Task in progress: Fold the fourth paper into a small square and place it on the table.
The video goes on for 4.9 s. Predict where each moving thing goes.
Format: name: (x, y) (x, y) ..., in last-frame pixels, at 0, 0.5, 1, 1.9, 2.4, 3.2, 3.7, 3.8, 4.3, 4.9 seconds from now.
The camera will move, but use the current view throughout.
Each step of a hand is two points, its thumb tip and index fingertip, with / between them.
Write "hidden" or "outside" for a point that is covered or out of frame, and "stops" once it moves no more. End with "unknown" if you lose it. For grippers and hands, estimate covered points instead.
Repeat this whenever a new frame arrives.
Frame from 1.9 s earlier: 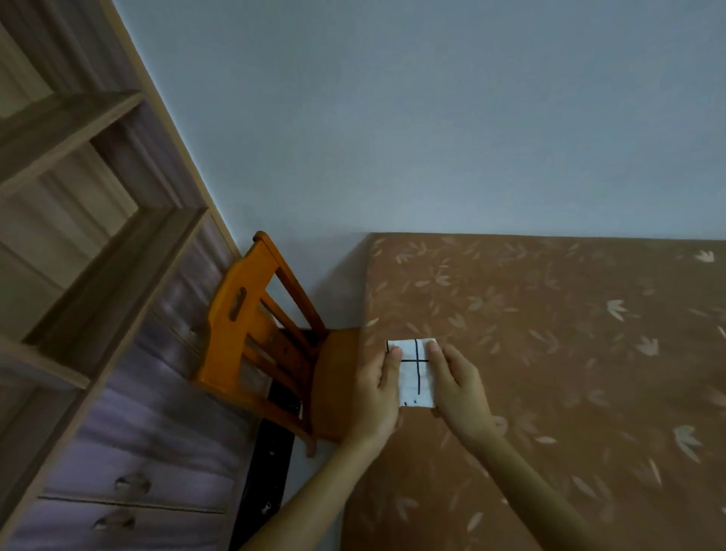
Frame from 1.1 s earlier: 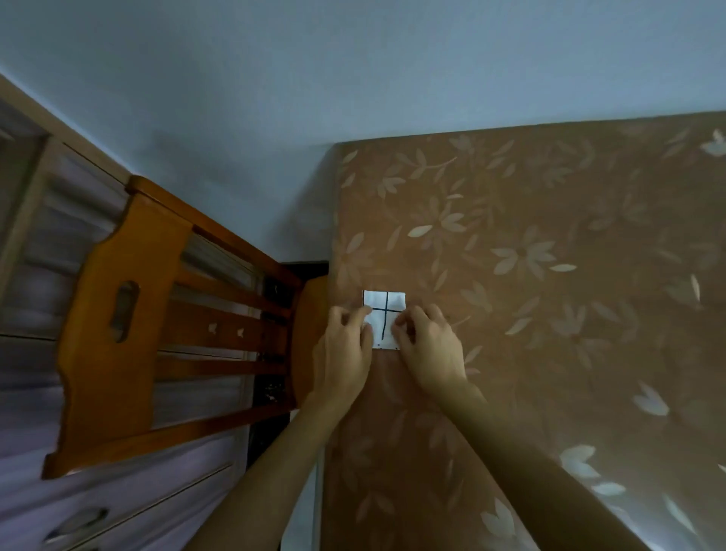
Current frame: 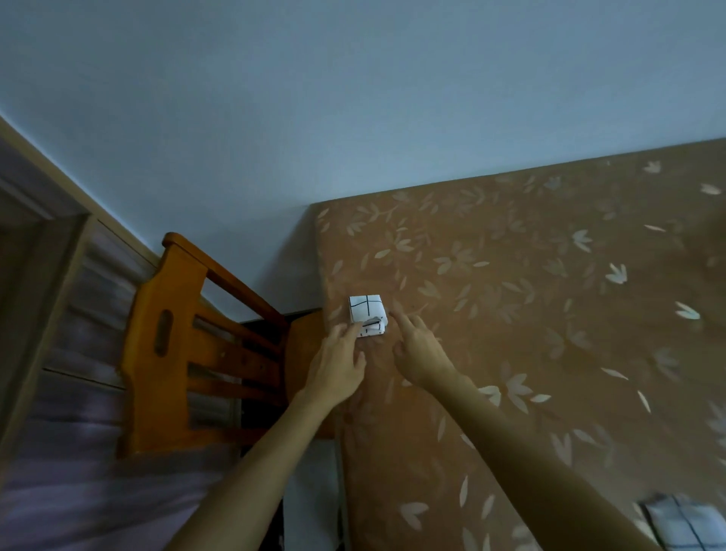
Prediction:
folded white grid-patterned napkin: (368, 315) (361, 317) (345, 322) stops
folded white grid-patterned napkin: (687, 526) (687, 526) (687, 526) (687, 526) (687, 526) outside outside outside stops
left hand: (361, 349)/(360, 318) (347, 356)/(349, 321) (324, 353)/(334, 329) outside outside outside outside outside outside outside
right hand: (398, 344)/(389, 309) (355, 344)/(369, 321) (349, 342)/(362, 323) outside outside outside outside outside outside outside

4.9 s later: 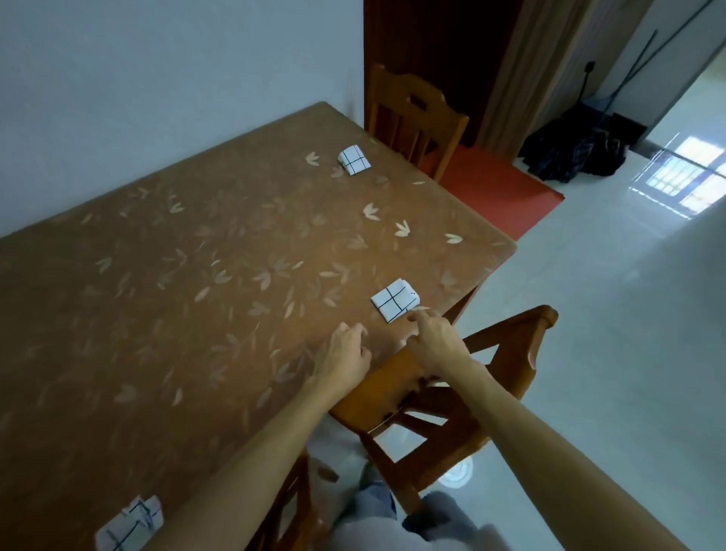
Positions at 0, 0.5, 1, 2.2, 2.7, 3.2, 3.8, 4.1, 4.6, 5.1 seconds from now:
folded white grid-patterned napkin: (395, 300) (403, 294) (383, 316) (373, 335) stops
left hand: (366, 347)/(365, 334) (411, 315)/(403, 287) (393, 334)/(380, 312) (405, 321)/(383, 291) (496, 264)/(465, 263) (547, 188)/(527, 185) (503, 158)/(485, 155) (491, 150)/(473, 150) (475, 106)/(463, 110) (448, 121)/(437, 128)
right hand: (417, 336)/(412, 319) (432, 294)/(415, 280) (410, 318)/(394, 310) (438, 297)/(418, 290) (511, 247)/(489, 236) (567, 171)/(550, 173) (526, 123)/(508, 119) (507, 101)/(490, 97) (480, 98)/(464, 98) (434, 92)/(420, 98)

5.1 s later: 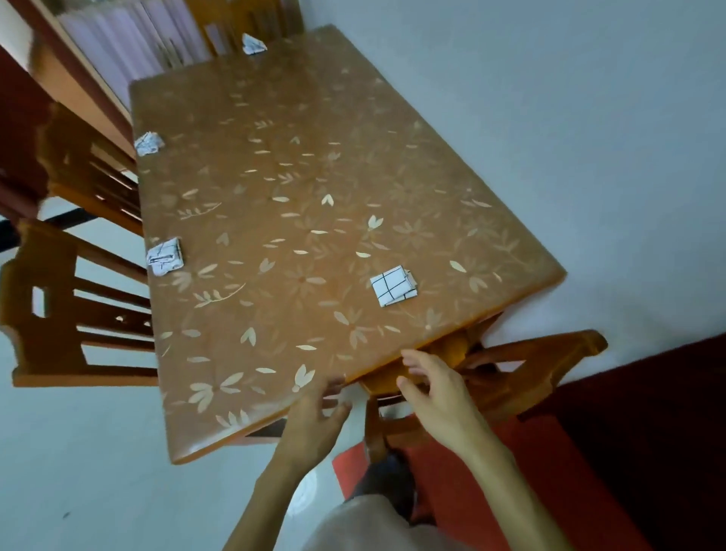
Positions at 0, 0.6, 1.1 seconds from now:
folded white grid-patterned napkin: (394, 285) (392, 286) (395, 307)
left hand: (350, 397)/(346, 376) (384, 311)/(386, 282) (397, 354)/(390, 318)
right hand: (402, 378)/(401, 350) (410, 291)/(395, 270) (416, 313)/(402, 292)

